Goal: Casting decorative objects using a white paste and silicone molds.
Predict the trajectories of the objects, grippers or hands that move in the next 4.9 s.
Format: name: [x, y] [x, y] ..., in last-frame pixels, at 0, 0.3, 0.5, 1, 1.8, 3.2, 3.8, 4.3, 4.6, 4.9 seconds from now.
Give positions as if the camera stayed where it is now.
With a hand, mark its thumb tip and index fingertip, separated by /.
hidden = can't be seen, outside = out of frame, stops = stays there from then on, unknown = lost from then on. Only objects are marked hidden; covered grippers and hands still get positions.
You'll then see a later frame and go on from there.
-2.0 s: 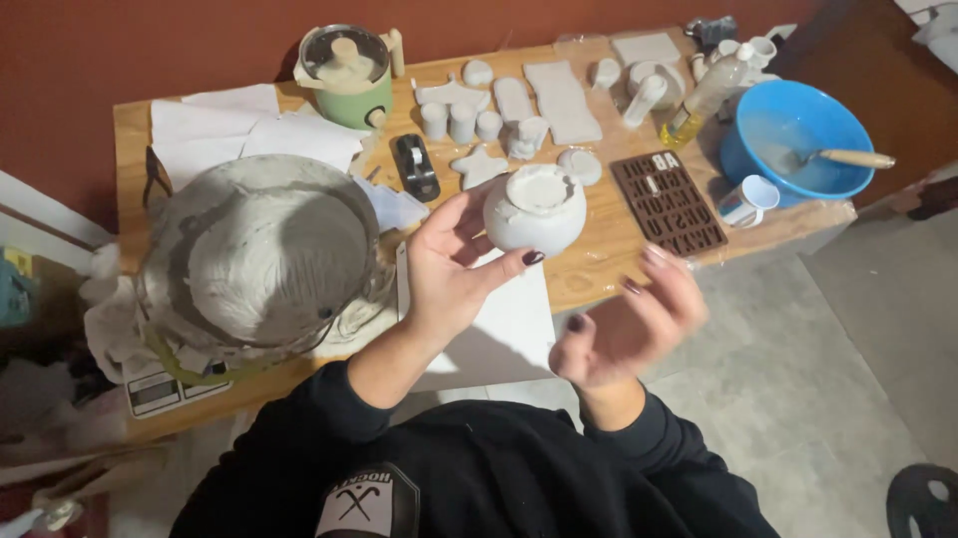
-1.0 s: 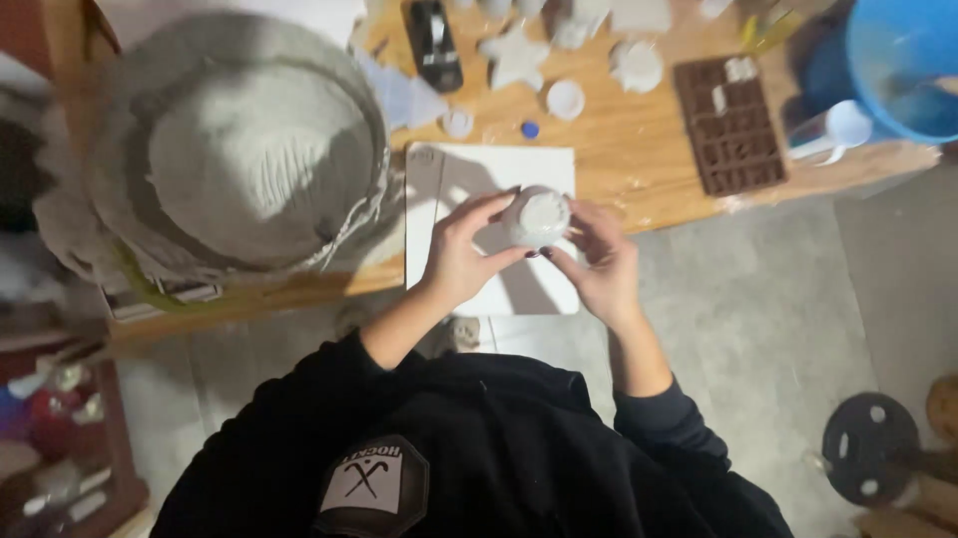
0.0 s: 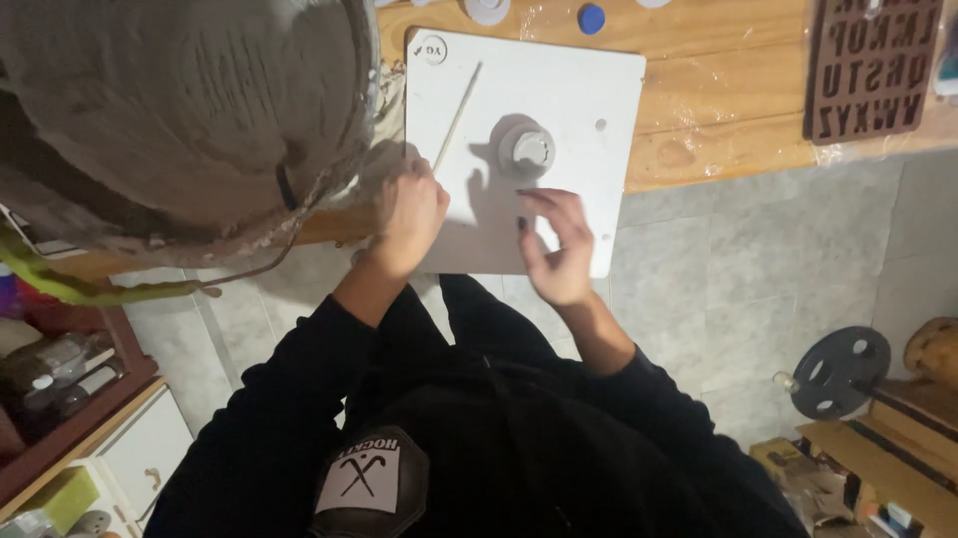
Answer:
round paste-filled silicone mold: [525, 151] [525, 151] [525, 151] [513, 153] [510, 152] [519, 158] [505, 160] stops
thin wooden skewer: [454, 127] [534, 183] [619, 218] [615, 83] [583, 82] [562, 210] [555, 140] [569, 116] [563, 110] [592, 118]
left hand: [434, 184]/[423, 177] [491, 245]/[483, 237] [512, 227]/[495, 184] [530, 188]/[490, 98] [526, 186]/[503, 106] [497, 180]/[527, 98] [498, 200]/[458, 133] [504, 196]/[488, 97] stops
right hand: [528, 221]/[525, 196] [514, 220]/[508, 195] [622, 196]/[617, 179] [594, 106]/[585, 107] [576, 106]/[564, 107] [565, 198]/[559, 200] [542, 127]/[537, 128] [557, 133]/[543, 133] [554, 131]/[539, 132] [563, 143]/[551, 142]

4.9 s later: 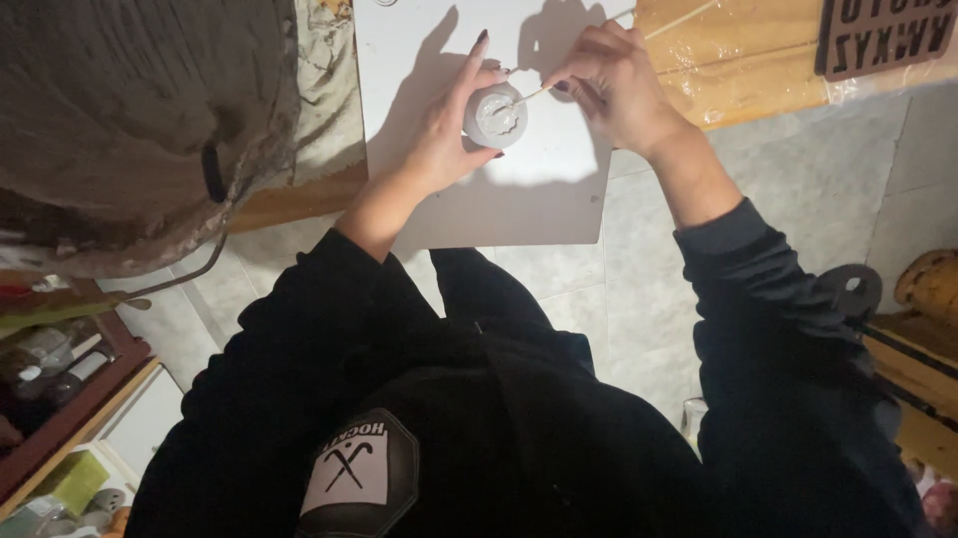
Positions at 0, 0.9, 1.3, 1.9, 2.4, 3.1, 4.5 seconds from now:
round paste-filled silicone mold: [495, 117] [506, 119] [507, 118] [474, 115] stops
thin wooden skewer: [602, 60] [539, 187] [532, 179] [573, 109] [568, 25] [565, 124] [593, 127]
left hand: [501, 151]/[481, 39] [512, 144]/[482, 51] [507, 150]/[481, 46] [451, 186]/[433, 115] [411, 198]/[414, 164] [423, 213]/[428, 187] [419, 214]/[422, 190]
right hand: [567, 91]/[554, 91] [539, 180]/[533, 162] [528, 171]/[526, 163] [576, 107]/[570, 93] [578, 45]/[566, 27] [550, 115]/[548, 107] [575, 112]/[571, 104]

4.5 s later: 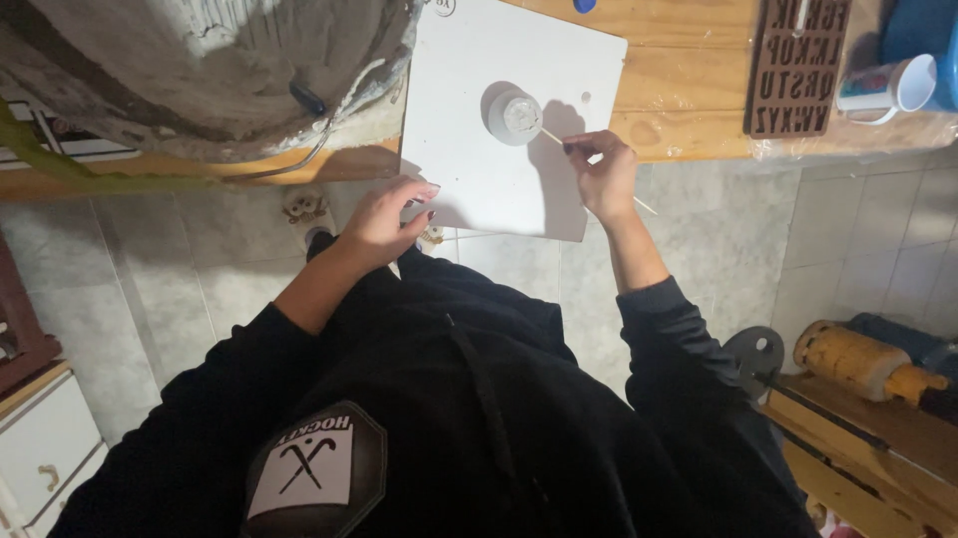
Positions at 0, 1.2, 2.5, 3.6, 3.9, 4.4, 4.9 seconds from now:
thin wooden skewer: [585, 163] [588, 158] [577, 189] [597, 188] [599, 189] [566, 140] [579, 117]
left hand: [429, 215]/[434, 193] [430, 215]/[435, 194] [432, 215]/[438, 195] [430, 214]/[436, 195] [432, 212]/[438, 193] [453, 176]/[454, 145] [478, 162]/[482, 105]
right hand: [571, 149]/[569, 142] [572, 149]/[565, 139] [570, 183]/[567, 172] [577, 176]/[574, 163] [596, 182]/[596, 173] [562, 140]/[572, 131] [504, 195]/[526, 138]

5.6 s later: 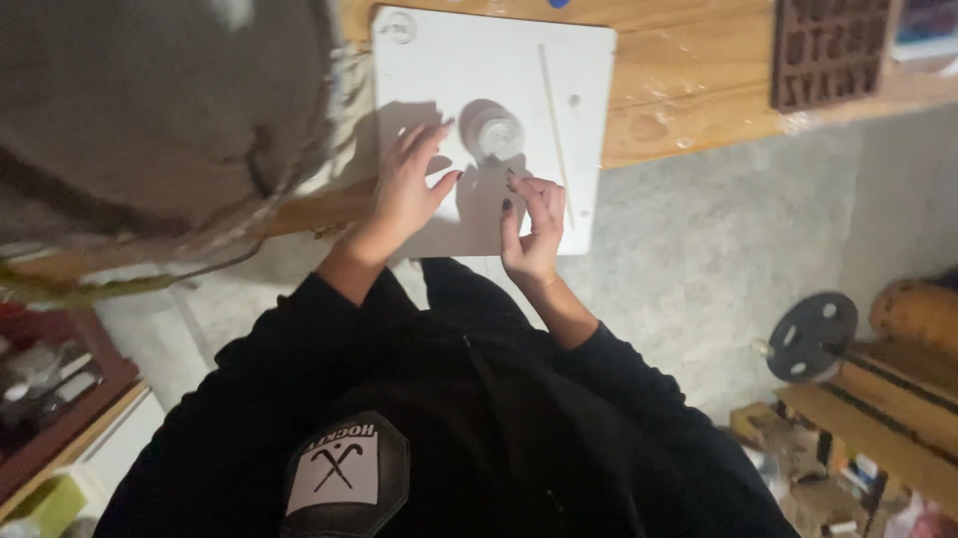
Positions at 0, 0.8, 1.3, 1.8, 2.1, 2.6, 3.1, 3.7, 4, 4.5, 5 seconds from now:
left hand: [455, 174]/[448, 131] [375, 242]/[372, 222] [480, 155]/[489, 108] [475, 179]/[473, 111] [489, 173]/[489, 115] [484, 165]/[484, 114] [478, 168]/[480, 116] [475, 169]/[479, 116] [482, 174]/[482, 120] [483, 175]/[484, 131] [484, 179]/[478, 139]
right hand: [506, 209]/[506, 179] [382, 119]/[377, 79] [499, 177]/[537, 126] [510, 191]/[533, 126] [509, 179]/[532, 119] [509, 175]/[533, 121] [499, 180]/[524, 130] [495, 185]/[527, 133] [504, 179]/[528, 129] stops

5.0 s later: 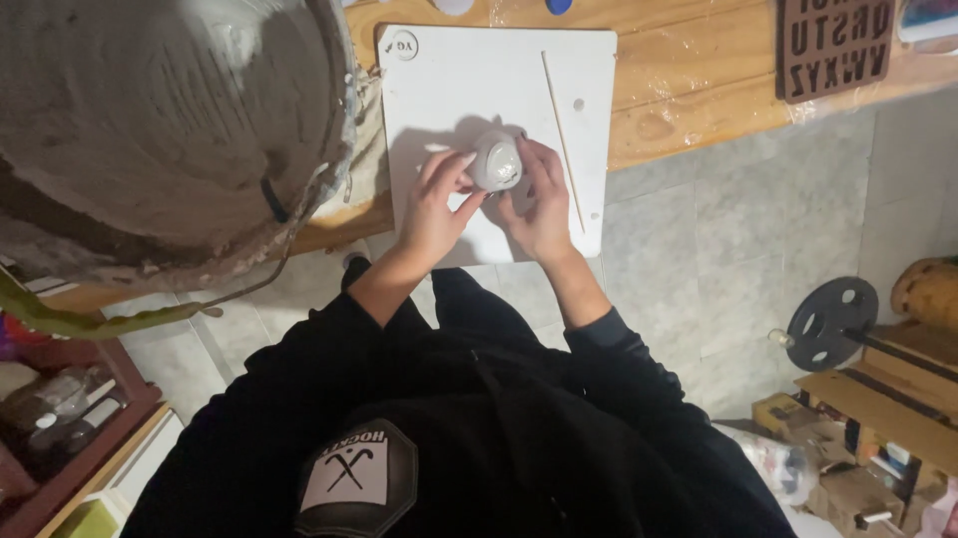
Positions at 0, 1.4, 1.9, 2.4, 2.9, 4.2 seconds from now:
round paste-filled silicone mold: [495, 161] hidden hidden [491, 199] stops
thin wooden skewer: [563, 140] [563, 140] [563, 140] [563, 140] [563, 140] [585, 220]
blue-handled spoon: [272, 199] [327, 194] [288, 141] [636, 183] [529, 167] [506, 147]
left hand: [482, 196]/[473, 158] [276, 285]/[277, 269] [307, 276]/[303, 252] [357, 272]/[361, 258] [522, 177]/[534, 156] [510, 151]/[510, 138]
right hand: [507, 196]/[522, 140] [343, 201]/[367, 188] [323, 109]/[336, 112] [771, 222]/[736, 223] [539, 152]/[558, 147] [599, 241]/[582, 226]

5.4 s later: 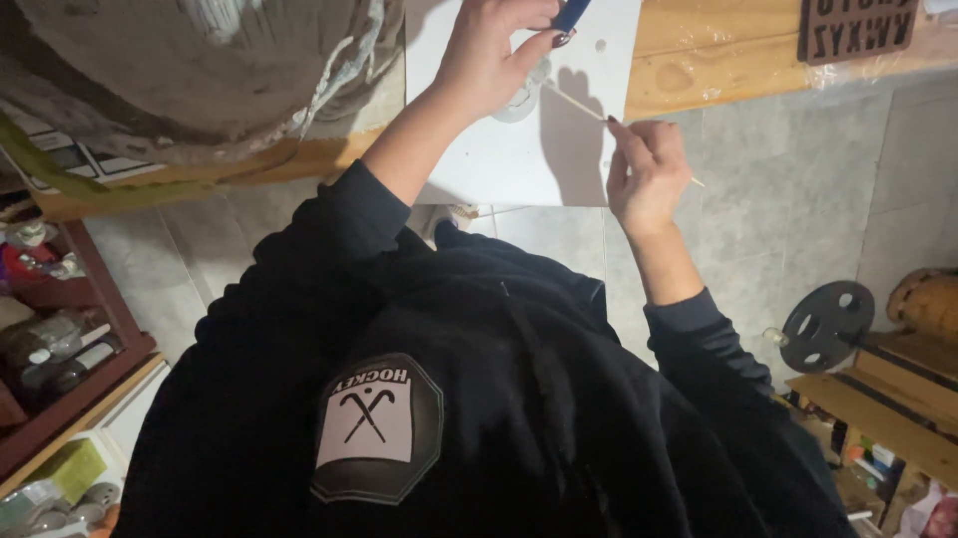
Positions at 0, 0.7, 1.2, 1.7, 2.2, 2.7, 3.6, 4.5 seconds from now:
left hand: [554, 39]/[558, 18] [552, 38]/[554, 18] [551, 37]/[554, 16] [549, 36]/[552, 15] [550, 35]/[553, 13] [550, 28]/[546, 9] stops

